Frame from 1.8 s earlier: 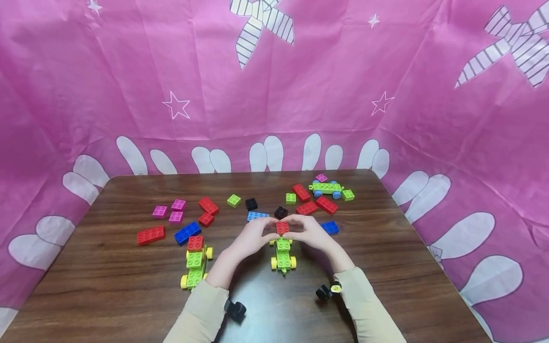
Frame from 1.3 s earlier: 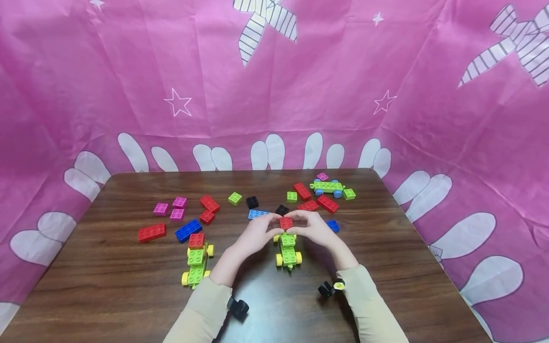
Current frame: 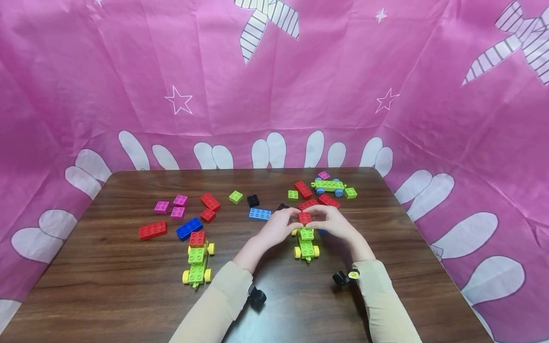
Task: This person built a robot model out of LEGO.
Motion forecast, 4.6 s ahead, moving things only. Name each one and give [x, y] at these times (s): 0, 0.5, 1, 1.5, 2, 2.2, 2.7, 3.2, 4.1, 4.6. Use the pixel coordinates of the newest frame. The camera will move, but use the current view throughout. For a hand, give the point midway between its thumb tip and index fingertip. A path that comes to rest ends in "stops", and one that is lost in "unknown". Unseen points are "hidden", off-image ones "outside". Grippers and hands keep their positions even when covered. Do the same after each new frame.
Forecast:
light blue 2x4 brick: [260, 214] [260, 214] [260, 214] [260, 214] [263, 215] [263, 215] [265, 214] [272, 218] [265, 252] [262, 273]
left hand: [308, 220] [308, 219] [288, 210] [275, 215] [270, 216] [269, 216] [271, 214] [277, 217] [272, 253] [264, 276]
right hand: [310, 220] [311, 220] [311, 220] [311, 221] [311, 220] [311, 220] [310, 218] [299, 216] [278, 253] [275, 274]

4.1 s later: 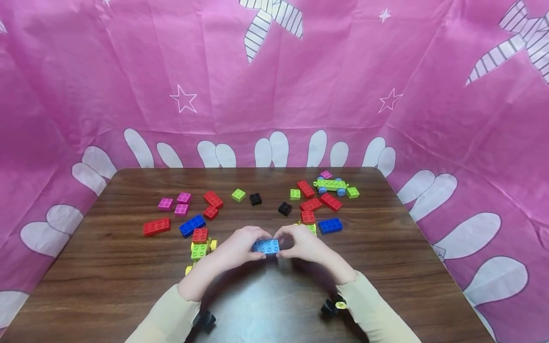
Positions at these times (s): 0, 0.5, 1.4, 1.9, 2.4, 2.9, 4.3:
light blue 2x4 brick: [267, 247] [264, 267] [263, 286] stops
left hand: [274, 251] [266, 273] [260, 293] [261, 293] [262, 293] [262, 281] [161, 218]
right hand: [279, 250] [277, 271] [276, 292] stops

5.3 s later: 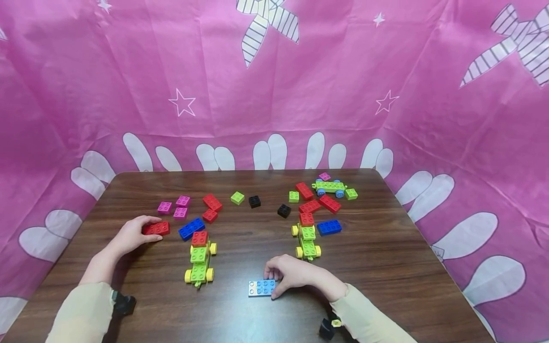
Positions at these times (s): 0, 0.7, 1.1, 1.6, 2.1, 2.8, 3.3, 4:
red 2x4 brick: [156, 229] [156, 229] [155, 221] [177, 215] [218, 248] [246, 273] [249, 282] [250, 285]
left hand: [164, 230] [163, 231] [163, 222] [185, 219] [227, 255] [253, 282] [255, 291] [256, 294]

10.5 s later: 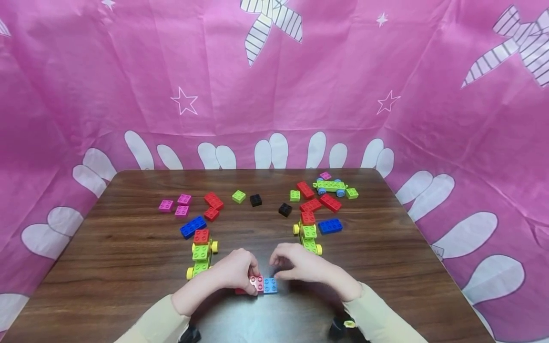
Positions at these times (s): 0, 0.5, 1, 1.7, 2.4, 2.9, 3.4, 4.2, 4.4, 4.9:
red 2x4 brick: [331, 202] [331, 202] [331, 202] [329, 201] [330, 201] [334, 200] [337, 192] [289, 235] [284, 249] [278, 270]
right hand: [278, 274] [318, 216] [343, 194] [338, 199] [335, 203] [339, 200] [342, 191] [291, 237] [284, 252] [279, 276]

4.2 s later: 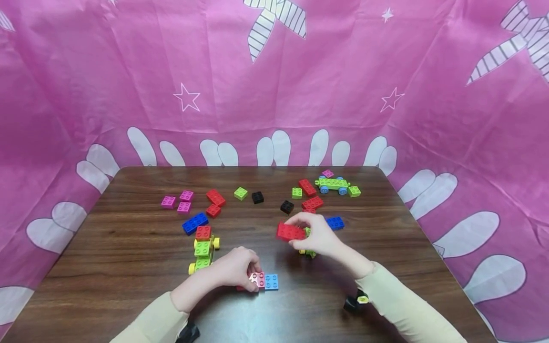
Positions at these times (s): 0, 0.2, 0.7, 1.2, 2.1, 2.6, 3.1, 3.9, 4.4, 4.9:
red 2x4 brick: [291, 232] [286, 247] [279, 267] [278, 275] [277, 279] stops
right hand: [293, 235] [286, 250] [281, 273] [280, 283] [281, 286] [280, 285] [272, 284] stops

